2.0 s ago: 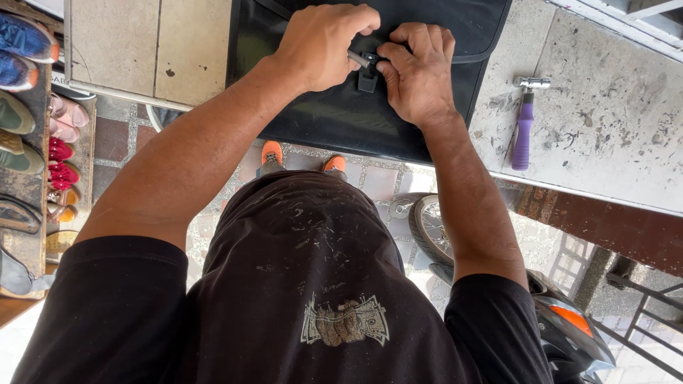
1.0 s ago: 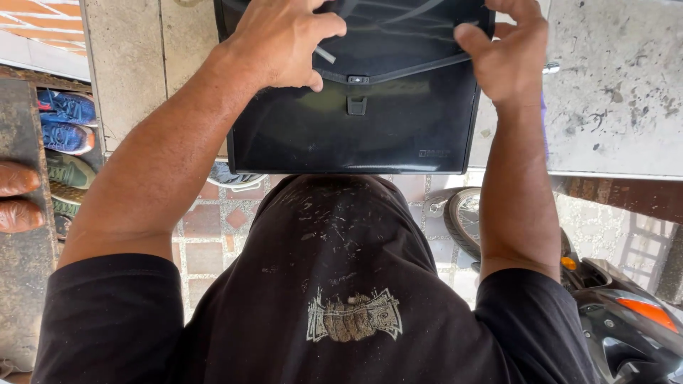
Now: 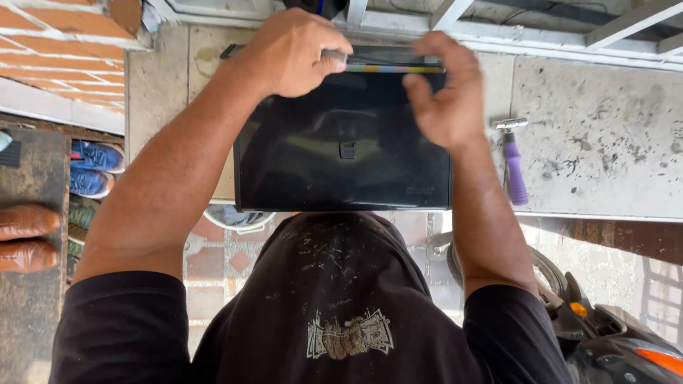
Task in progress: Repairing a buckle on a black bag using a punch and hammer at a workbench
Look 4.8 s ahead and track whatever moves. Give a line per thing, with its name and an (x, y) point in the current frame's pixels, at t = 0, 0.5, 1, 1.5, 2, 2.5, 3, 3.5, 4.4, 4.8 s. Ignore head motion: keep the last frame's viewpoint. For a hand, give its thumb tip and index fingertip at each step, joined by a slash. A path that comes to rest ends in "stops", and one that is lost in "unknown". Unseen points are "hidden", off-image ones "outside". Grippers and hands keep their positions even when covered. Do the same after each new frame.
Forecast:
metal punch: (333, 55) outside outside outside (340, 10) (328, 131) (332, 133) (343, 128) (346, 116) (355, 103)
left hand: (344, 65)/(351, 47) (343, 8)/(321, 18) outside/(315, 5) (348, 2)/(325, 16) (348, 17)/(341, 26) (325, 132)/(334, 128) (329, 135)/(334, 124) (334, 131)/(331, 132) (354, 134)/(333, 130) (362, 108)/(366, 98)
right hand: (415, 79)/(418, 49) (383, 10)/(376, 3) (379, 7)/outside (371, 5)/outside (369, 21)/(368, 17) (368, 128)/(359, 124) (371, 141)/(375, 124) (373, 142)/(358, 126) (366, 158)/(371, 125) (368, 160)/(372, 127)

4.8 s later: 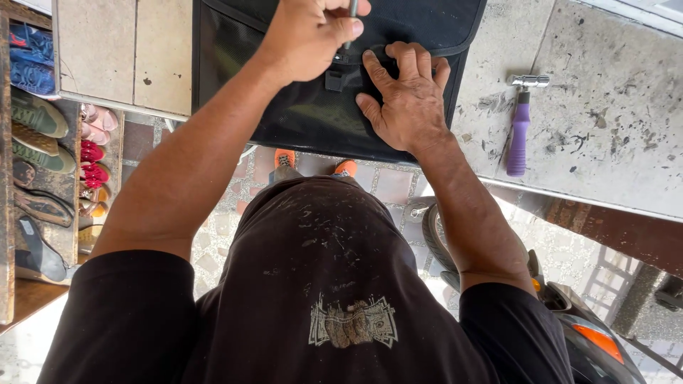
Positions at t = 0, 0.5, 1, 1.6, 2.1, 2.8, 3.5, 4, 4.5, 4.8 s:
black document bag: (333, 58) (328, 62) (322, 70) (332, 64) (336, 62) (332, 61) (326, 42) (322, 22) outside outside
metal punch: (351, 16) (361, 27) (368, 30) hidden hidden (319, 17) (313, 19) outside outside outside
left hand: (359, 25)/(367, 13) (368, 41)/(366, 39) (371, 44)/(367, 45) unknown
right hand: (356, 96)/(368, 55) (357, 107)/(380, 53) (395, 83)/(409, 39) (364, 49)/(363, 36) (363, 45)/(366, 35) (364, 51)/(370, 29) (412, 78)/(421, 79) outside outside (422, 72)/(397, 101)

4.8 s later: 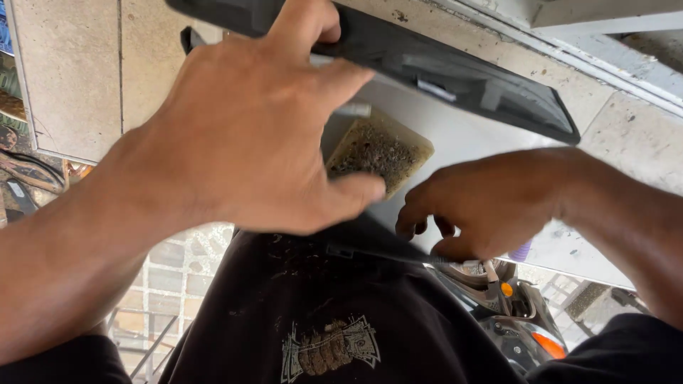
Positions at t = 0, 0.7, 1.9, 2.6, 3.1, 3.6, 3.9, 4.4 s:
black document bag: (384, 133) (371, 145) (359, 159) (344, 134) (336, 140) (339, 135) (337, 130) (327, 127)
metal punch: (353, 110) (346, 159) (315, 96) (324, 118) (330, 131) (337, 167) (339, 166) (339, 156)
worn yellowish backing block: (379, 155) (369, 168) hidden hidden hidden hidden hidden hidden
left hand: (383, 188)/(357, 68) (359, 241)/(336, 109) (343, 137)/(293, 89) unknown
right hand: (440, 242)/(409, 242) (404, 166)/(415, 134) unknown

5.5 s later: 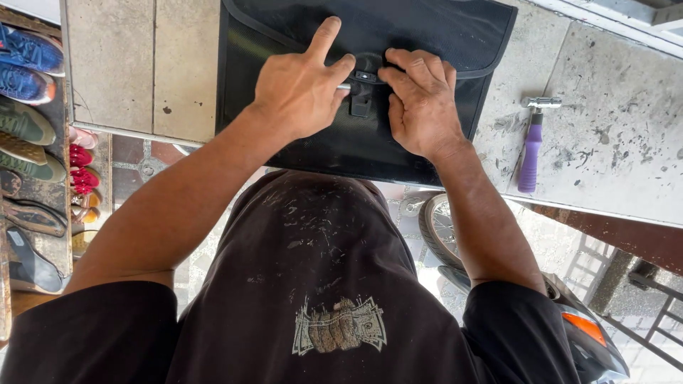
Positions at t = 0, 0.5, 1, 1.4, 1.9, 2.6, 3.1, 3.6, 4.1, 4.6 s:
metal punch: (343, 87) (362, 37) (359, 39) (357, 41) (358, 33) (363, 21) (390, 44) (383, 47) (389, 49) (399, 61)
left hand: (347, 89)/(348, 59) (359, 69)/(355, 37) (355, 69)/(364, 35) (355, 74)/(371, 16) (351, 70)/(364, 20) (359, 37)/(368, 29) (400, 51)/(401, 46) (392, 48)/(389, 54) (399, 59)/(391, 62) (400, 70)/(390, 68)
right hand: (395, 94)/(381, 72) (400, 108)/(380, 80) (390, 108)/(387, 74) (391, 115)/(388, 75) (393, 111)/(386, 78) (391, 119)/(386, 78) (394, 118)/(388, 77) (393, 123)/(389, 81) (396, 122)/(394, 82) (400, 118)/(396, 84)

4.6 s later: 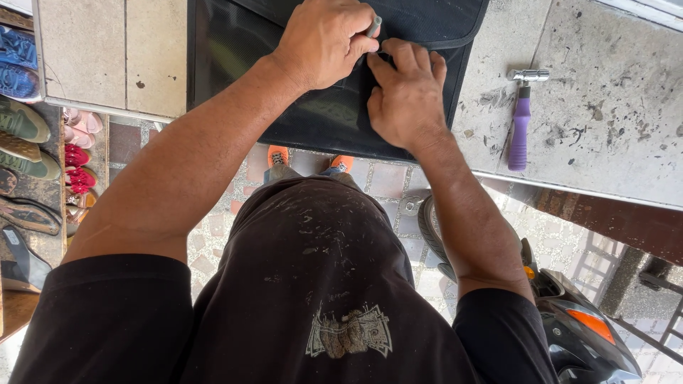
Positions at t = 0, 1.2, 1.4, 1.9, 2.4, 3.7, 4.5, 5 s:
metal punch: (374, 29) (345, 15) (341, 14) (340, 18) (340, 5) (362, 19) (375, 25) (375, 23)
left hand: (375, 38)/(365, 36) (349, 50)/(345, 30) (350, 51)/(339, 30) (341, 53)/(338, 23) (334, 29)/(342, 29) (369, 30)/(368, 33) (373, 35)/(369, 35) (374, 35)/(371, 37)
right hand: (378, 89)/(372, 54) (370, 45)/(384, 45) (377, 44)/(390, 44) (372, 47)/(386, 50) (377, 47)/(381, 44) (375, 46)/(381, 41) (447, 50)/(460, 47) (506, 116)/(533, 102)

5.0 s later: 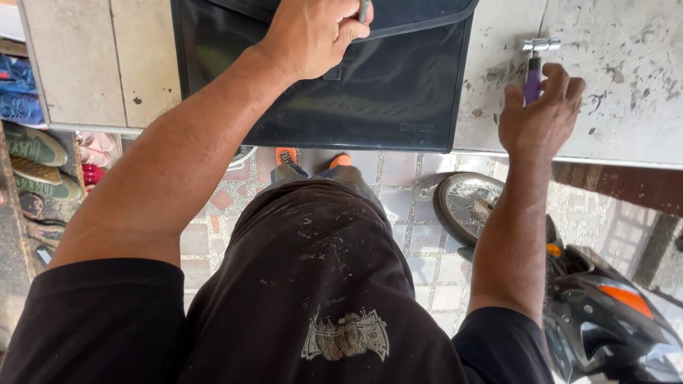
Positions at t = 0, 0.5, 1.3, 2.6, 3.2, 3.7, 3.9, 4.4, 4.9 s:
metal punch: (363, 13) (360, 15) (355, 19) (372, 29) (371, 27) (368, 26) (373, 22) (369, 28) (368, 27)
purple-handled hammer: (533, 85) (534, 90) (530, 86) (451, 19) (468, 28) (415, 40) (433, 41) (442, 39) (532, 69)
right hand: (514, 92)/(542, 74) (517, 97)/(533, 78) (518, 86)/(535, 79) (463, 63)/(467, 15) (456, 68)/(452, 36) (435, 76)/(437, 39) (439, 76)/(445, 37) (446, 82)/(451, 35) (522, 79)/(530, 48)

